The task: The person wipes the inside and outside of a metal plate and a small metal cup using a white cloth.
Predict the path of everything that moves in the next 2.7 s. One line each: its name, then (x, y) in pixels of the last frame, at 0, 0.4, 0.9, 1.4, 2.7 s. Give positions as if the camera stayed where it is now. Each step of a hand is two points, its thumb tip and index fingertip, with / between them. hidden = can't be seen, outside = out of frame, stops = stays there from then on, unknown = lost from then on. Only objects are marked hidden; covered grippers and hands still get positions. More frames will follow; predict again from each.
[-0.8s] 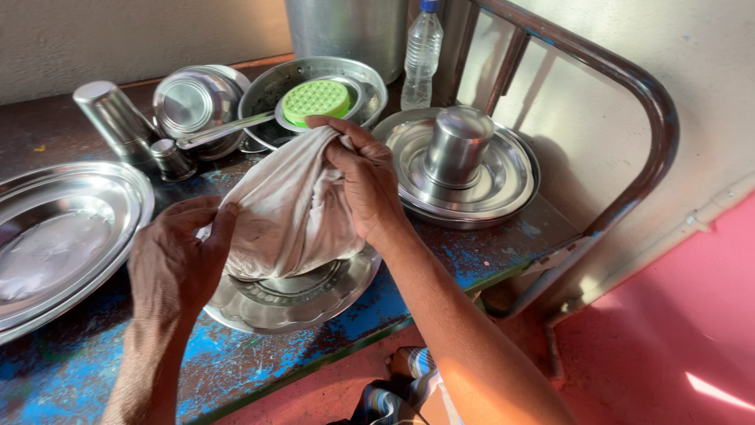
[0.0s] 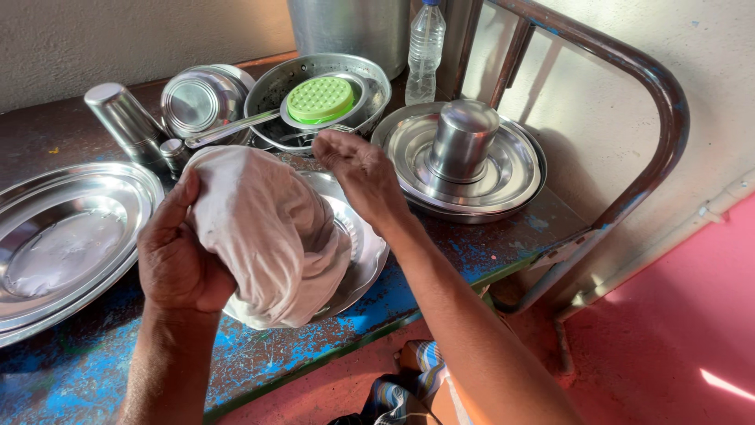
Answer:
white cloth: (265, 230) (262, 219) (298, 208) (251, 214) (242, 230)
left hand: (185, 177)/(220, 162) (200, 193)/(215, 176) (232, 198)/(216, 196) (182, 186)/(216, 171) (206, 199)/(203, 182)
right hand: (314, 147)/(318, 134) (313, 171)/(298, 164) (359, 114)/(320, 123) (298, 151)/(277, 173) (271, 195)/(236, 198)

